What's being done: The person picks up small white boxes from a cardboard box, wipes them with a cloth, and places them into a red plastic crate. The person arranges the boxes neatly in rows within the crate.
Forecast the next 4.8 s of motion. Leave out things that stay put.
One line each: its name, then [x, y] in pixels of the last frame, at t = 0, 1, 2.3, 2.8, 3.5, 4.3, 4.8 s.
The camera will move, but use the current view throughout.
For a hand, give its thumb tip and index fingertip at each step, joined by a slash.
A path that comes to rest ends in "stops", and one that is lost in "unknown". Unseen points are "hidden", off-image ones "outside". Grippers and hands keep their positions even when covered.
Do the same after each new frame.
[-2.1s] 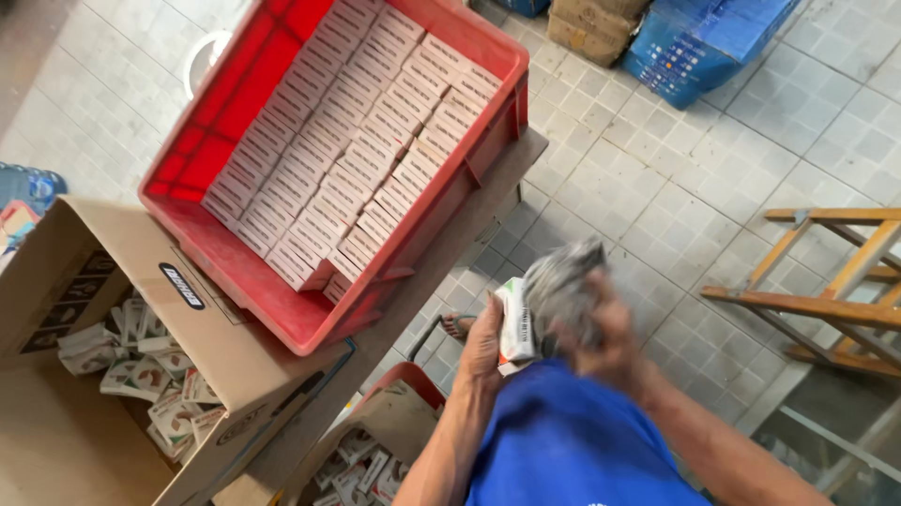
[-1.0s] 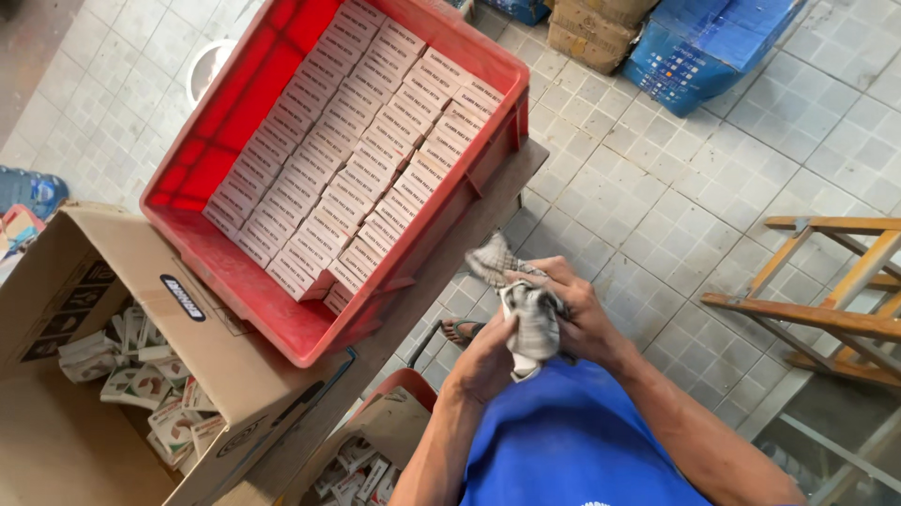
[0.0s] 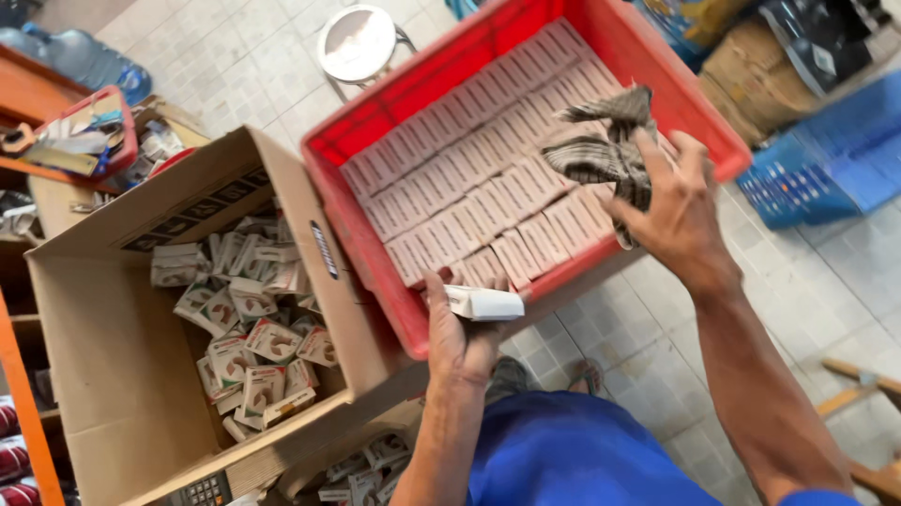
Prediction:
checkered cloth: [612, 157] [577, 173] [577, 173] [577, 173] [577, 173] [613, 218] [596, 218]
small white box: [481, 302] [465, 219] [435, 250] [428, 286] [459, 311] [453, 292] [453, 292]
left hand: [427, 276]/[463, 280] [451, 209]/[470, 222] [442, 232]/[439, 258] [412, 277]/[401, 275] [469, 300]/[460, 310] [305, 349]/[322, 324] [341, 315]/[330, 323]
right hand: [604, 210]/[639, 140] [482, 237]/[483, 226] [472, 267]/[461, 244] [456, 318]/[446, 306] [553, 235]/[551, 221] [622, 239]/[611, 211] unknown

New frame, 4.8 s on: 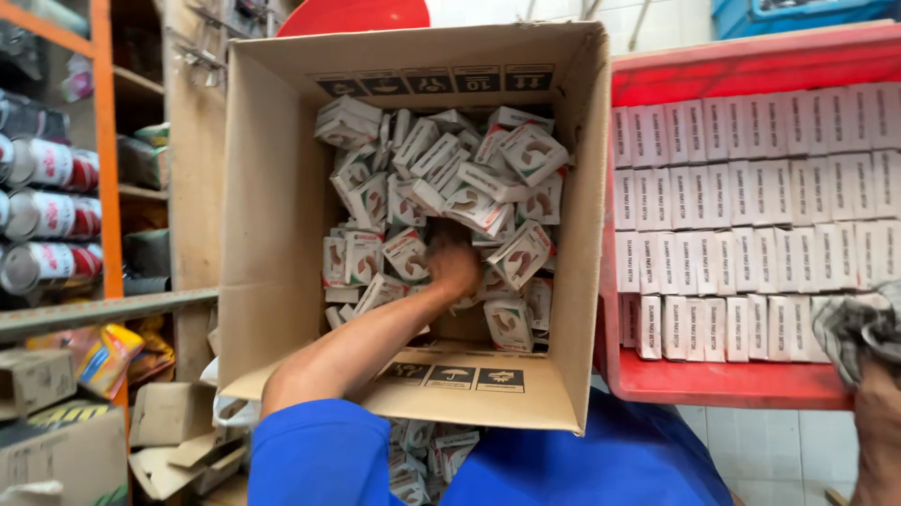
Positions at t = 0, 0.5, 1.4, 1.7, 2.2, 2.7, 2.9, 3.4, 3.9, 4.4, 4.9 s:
checkered cloth: [861, 319] [869, 321] outside outside outside outside outside outside outside outside outside
small white box: hidden hidden hidden outside outside outside outside outside outside outside [833, 495]
left hand: [483, 260]/[464, 260] [486, 263]/[486, 269] [835, 472]/outside outside outside outside outside/[865, 505] outside outside outside/[891, 486] [829, 484]/[820, 482]

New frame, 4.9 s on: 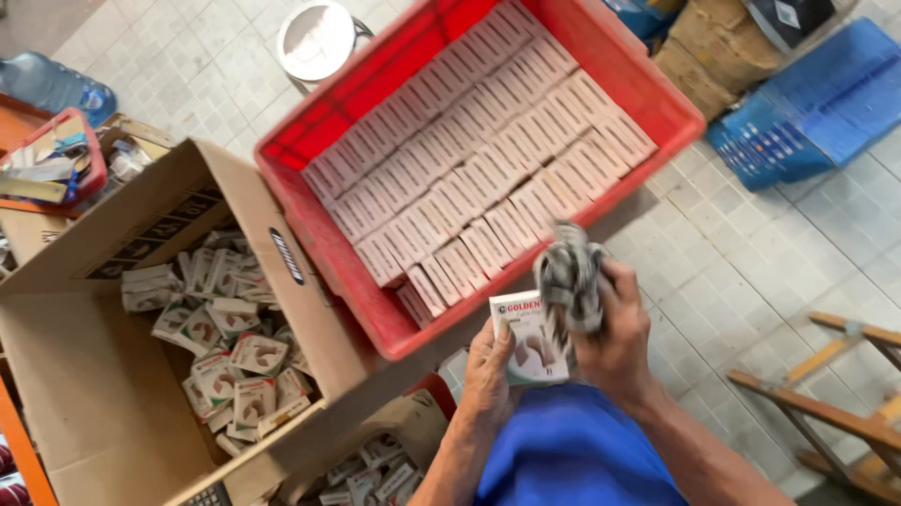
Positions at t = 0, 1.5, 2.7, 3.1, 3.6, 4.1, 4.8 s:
checkered cloth: [570, 281] [518, 107] [518, 107] [518, 107] [518, 107] [518, 107] [506, 125]
small white box: [529, 337] [400, 291] [415, 309] [420, 298] [431, 289] [431, 287] [416, 292]
left hand: [509, 332]/[529, 333] [382, 295]/[372, 296] [430, 303]/[427, 316] [453, 304]/[441, 310] [464, 314]/[462, 297] [465, 308]/[451, 297] [447, 308]/[421, 309]
right hand: [566, 309]/[579, 275] [428, 302]/[410, 295] [497, 250]/[490, 239] [500, 247]/[491, 235] [543, 185]/[539, 171] [540, 204]/[535, 184] [528, 169]/[510, 118]

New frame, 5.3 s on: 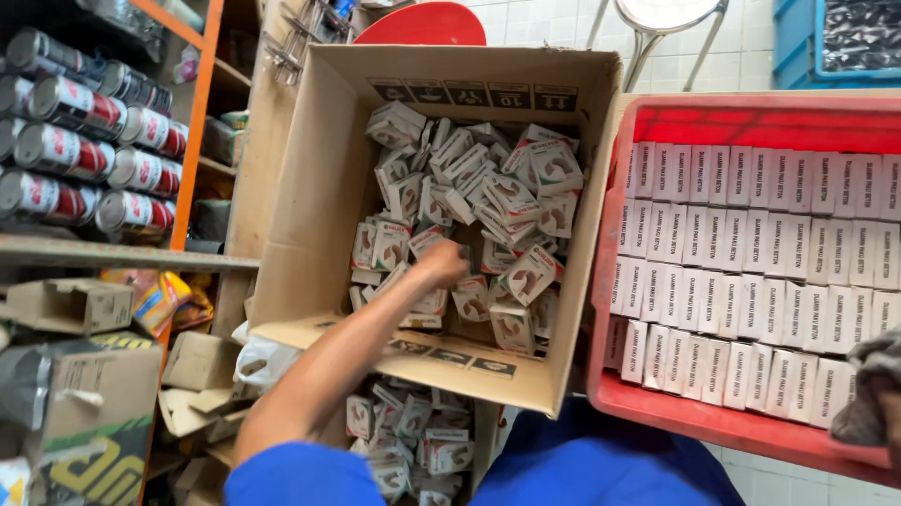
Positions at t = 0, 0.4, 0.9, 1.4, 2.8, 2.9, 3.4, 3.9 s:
checkered cloth: [834, 318] [778, 352] [689, 407] outside outside outside outside outside
small white box: hidden hidden [616, 374] outside outside outside outside outside
left hand: [464, 272]/[466, 276] [504, 278]/[503, 279] [627, 457]/[634, 360] outside outside outside outside outside

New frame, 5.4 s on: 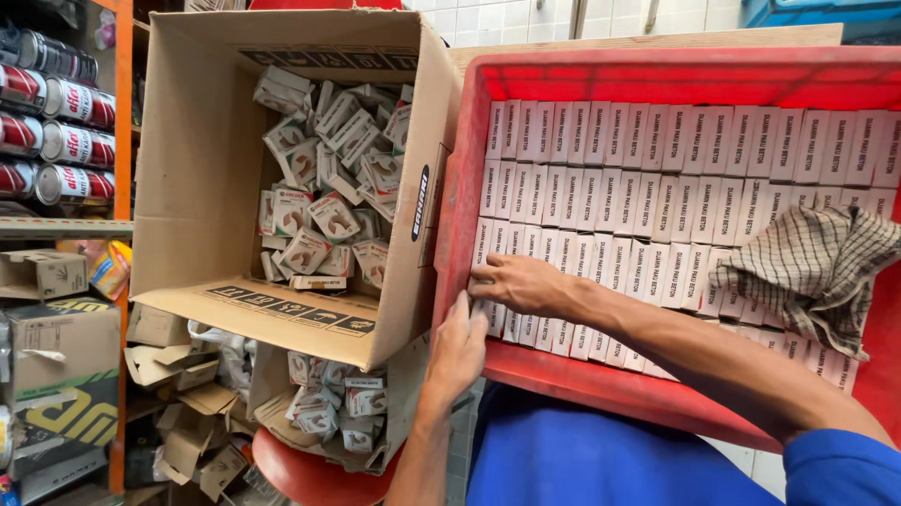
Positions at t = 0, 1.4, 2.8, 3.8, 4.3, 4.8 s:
checkered cloth: [814, 270] [711, 380] [674, 374] outside outside outside
small white box: hidden hidden [334, 233] outside outside outside
left hand: [481, 321]/[465, 299] [417, 267]/[403, 253] [328, 249]/[324, 236] outside/[630, 504] outside outside
right hand: [495, 292]/[479, 303] [695, 396]/[718, 357] [649, 370]/[664, 385] outside outside outside

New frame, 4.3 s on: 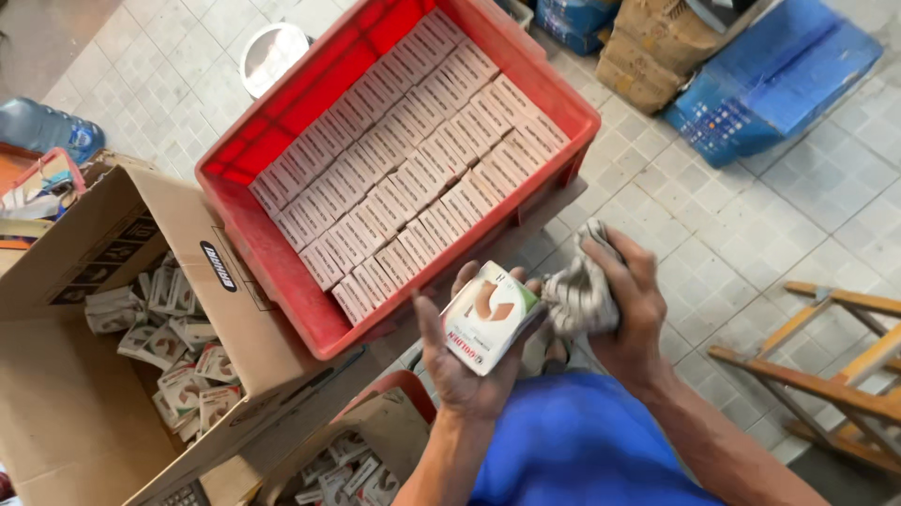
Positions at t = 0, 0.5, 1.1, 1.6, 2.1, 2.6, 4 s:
checkered cloth: [584, 288] [584, 350] [518, 339] [457, 308] [424, 137] stops
small white box: [489, 316] [521, 352] [480, 298] [375, 307] [307, 308] [321, 284] [355, 323]
left hand: [420, 306]/[475, 278] [507, 342]/[528, 307] [495, 324]/[506, 312] [348, 340]/[410, 274] [245, 328]/[341, 289] [248, 313]/[294, 300] [407, 280]/[415, 302]
right hand: [587, 294]/[589, 253] [600, 406]/[556, 317] [498, 419]/[481, 365] [396, 347]/[380, 303] [347, 255]/[297, 180] [321, 285]/[311, 263] [349, 317]/[341, 316]

